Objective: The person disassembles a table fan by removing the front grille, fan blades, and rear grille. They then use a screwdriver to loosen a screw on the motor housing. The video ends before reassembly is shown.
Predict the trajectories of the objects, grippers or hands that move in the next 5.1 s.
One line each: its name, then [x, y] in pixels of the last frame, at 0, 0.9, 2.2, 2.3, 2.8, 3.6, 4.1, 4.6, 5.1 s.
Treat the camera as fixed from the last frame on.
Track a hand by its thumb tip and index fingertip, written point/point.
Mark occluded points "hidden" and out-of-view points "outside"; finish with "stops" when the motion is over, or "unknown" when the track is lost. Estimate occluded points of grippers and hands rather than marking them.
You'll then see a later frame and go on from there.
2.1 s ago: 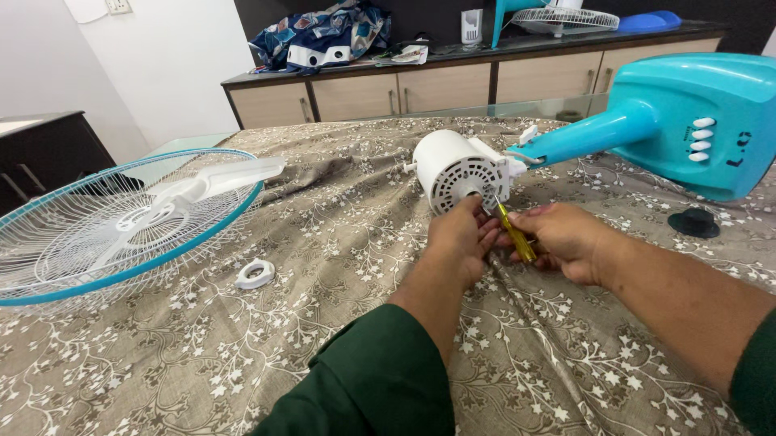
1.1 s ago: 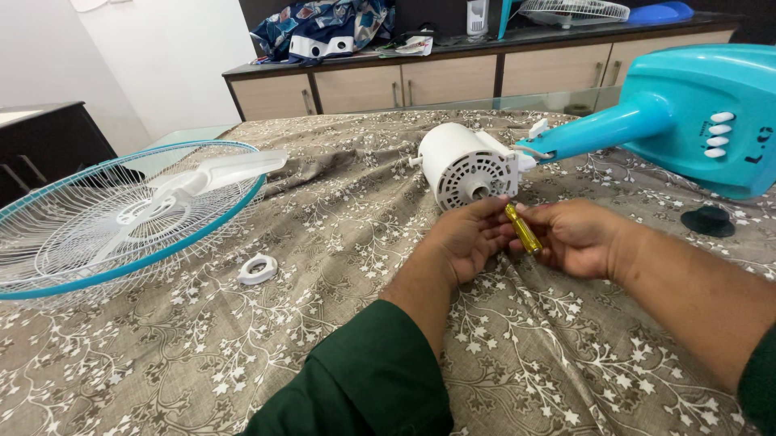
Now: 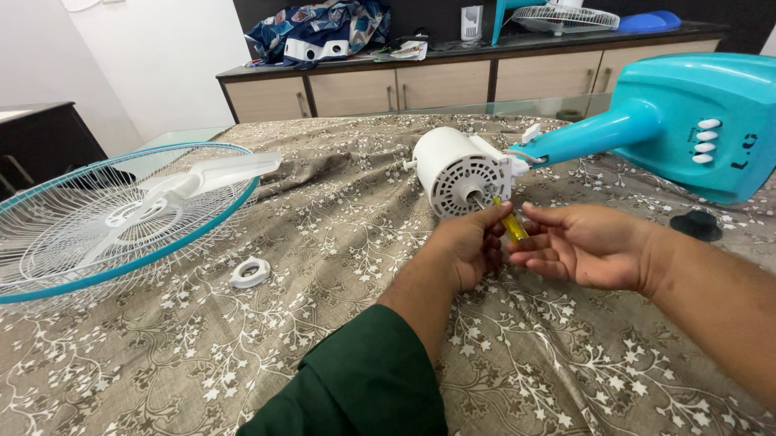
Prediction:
left hand: [506, 202]/[503, 219] [525, 213]/[521, 226] [515, 216]/[521, 224] [512, 219]/[523, 222] [509, 217]/[519, 221] [510, 215]/[525, 218] [508, 213]/[522, 218] stops
right hand: [531, 208]/[513, 233] [519, 232]/[510, 244] [536, 221]/[520, 239] [542, 218]/[523, 234] [540, 219]/[516, 239] [540, 226]/[524, 230] [546, 223]/[527, 231] [540, 228]/[523, 235] [539, 228]/[520, 234]

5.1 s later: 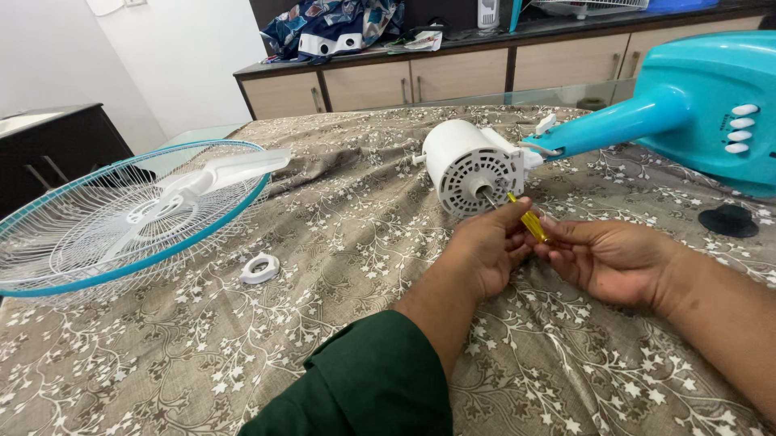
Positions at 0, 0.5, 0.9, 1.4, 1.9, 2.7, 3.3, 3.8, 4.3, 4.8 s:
yellow-handled screwdriver: [525, 213] [522, 218] [525, 214] [546, 188] [549, 178] [544, 161] [547, 170] [528, 215] [514, 226] [513, 225]
left hand: [521, 204]/[530, 213] [519, 208]/[523, 214] [517, 209]/[526, 207] [497, 191]/[502, 202] [497, 190]/[503, 204] [497, 194]/[504, 202] [499, 188]/[506, 201] [512, 198]/[516, 207] stops
right hand: [552, 221]/[532, 227] [544, 226]/[529, 230] [547, 225]/[536, 230] [551, 200]/[557, 191] [543, 192]/[544, 172] [535, 180]/[540, 164] [541, 185]/[547, 166] [530, 206]/[517, 222] [524, 207]/[506, 221] [520, 207]/[503, 220]

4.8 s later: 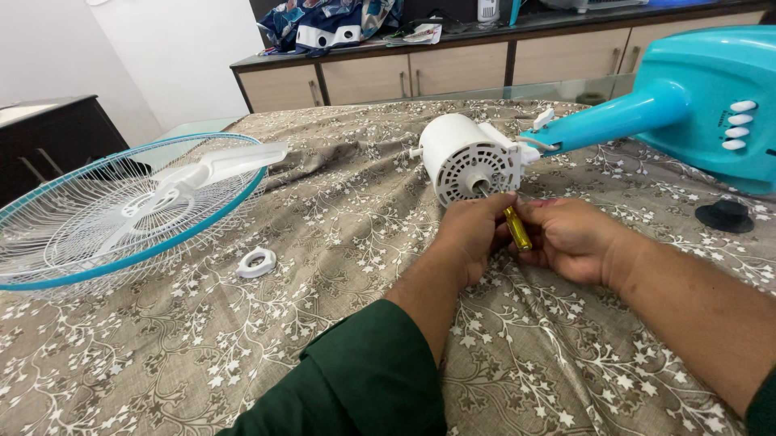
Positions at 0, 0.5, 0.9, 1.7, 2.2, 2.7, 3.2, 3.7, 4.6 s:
yellow-handled screwdriver: [513, 220] [514, 217] [509, 215] [512, 202] [508, 200] [508, 206] [511, 209] [512, 211] [520, 210]
left hand: [510, 192]/[516, 205] [504, 189]/[506, 202] [500, 189]/[506, 203] [501, 179]/[509, 197] [500, 176]/[508, 195] [499, 180]/[506, 200] [502, 182]/[509, 202] [504, 184]/[507, 201] [514, 184]/[517, 201]
right hand: [520, 202]/[503, 216] [518, 199]/[501, 218] [532, 215]/[508, 222] [536, 191]/[516, 213] [532, 195]/[515, 210] [528, 207]/[504, 217] [533, 211]/[504, 223] [533, 213]/[504, 225] [528, 194]/[518, 212]

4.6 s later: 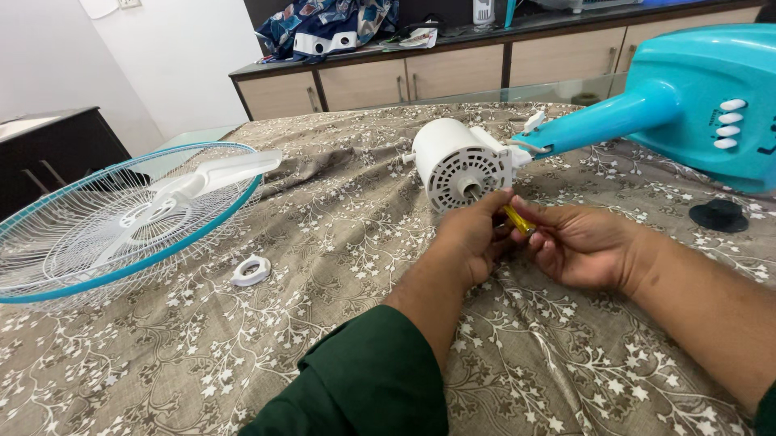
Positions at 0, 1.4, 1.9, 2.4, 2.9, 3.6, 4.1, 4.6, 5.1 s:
yellow-handled screwdriver: [513, 216] [515, 207] [513, 206] [516, 204] [513, 206] [518, 218] [539, 195] [530, 191] [530, 187]
left hand: [506, 190]/[511, 207] [499, 191]/[519, 201] [494, 190]/[517, 204] [499, 190]/[518, 202] [498, 187]/[514, 204] [505, 191]/[516, 207] [484, 186]/[497, 197] stops
right hand: [520, 200]/[510, 219] [541, 201]/[521, 208] [539, 201]/[521, 213] [531, 200]/[516, 209] [530, 206]/[518, 218] [525, 205]/[513, 216] [548, 205]/[537, 200] [531, 202]/[532, 184] [532, 198]/[534, 185]

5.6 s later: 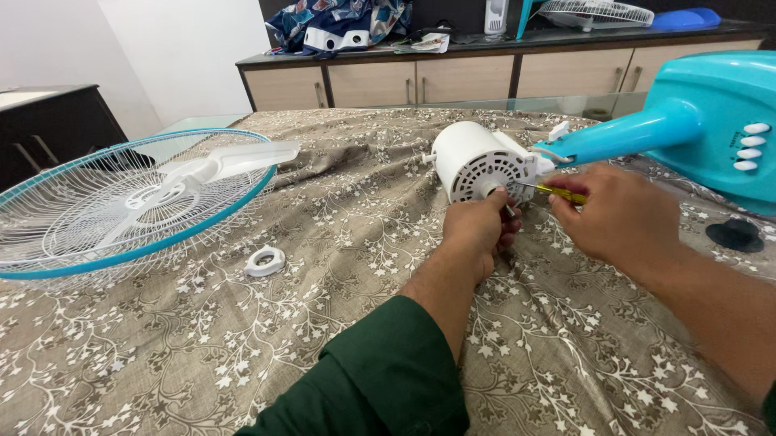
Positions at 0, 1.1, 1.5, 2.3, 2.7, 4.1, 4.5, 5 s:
yellow-handled screwdriver: [552, 190] [542, 179] [547, 169] [554, 183] [545, 176] [544, 172] [542, 168] [544, 191]
right hand: [553, 202]/[552, 185] [546, 174]/[555, 178] [551, 161]/[556, 159] [564, 184]/[566, 180] [552, 178]/[558, 169] [551, 171]/[554, 165] [552, 169]/[548, 164] [547, 201]/[543, 210]

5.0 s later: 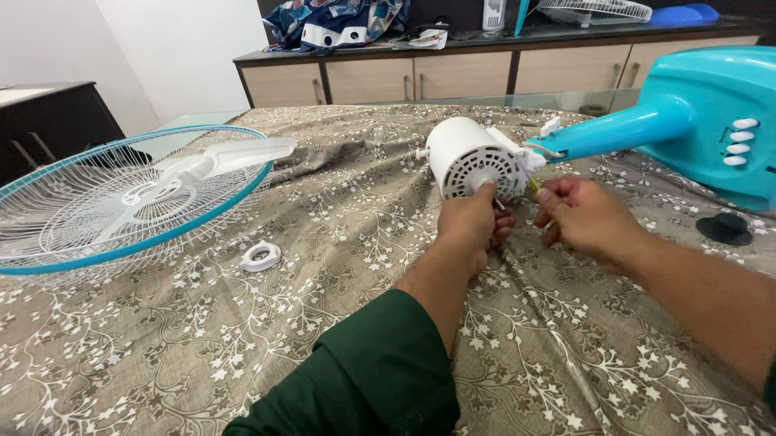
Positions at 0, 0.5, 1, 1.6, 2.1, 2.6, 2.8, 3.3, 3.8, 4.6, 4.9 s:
yellow-handled screwdriver: [536, 188] [508, 207] [509, 204] [514, 194] [515, 191] [502, 179] [511, 182] [509, 183] [499, 179] [504, 173] hidden
left hand: [489, 183]/[498, 204] [471, 187]/[469, 195] [458, 181]/[446, 177] [456, 187]/[488, 135] [459, 188]/[488, 134] [462, 187]/[486, 137] stops
right hand: [539, 197]/[535, 206] [514, 205]/[503, 203] [517, 196]/[509, 204] [513, 181]/[508, 187] [506, 195]/[513, 188] [503, 180]/[509, 183] [511, 172]/[509, 182] [508, 192]/[512, 185] [501, 178]/[506, 183] [507, 183]/[516, 176] [514, 186]/[510, 186]

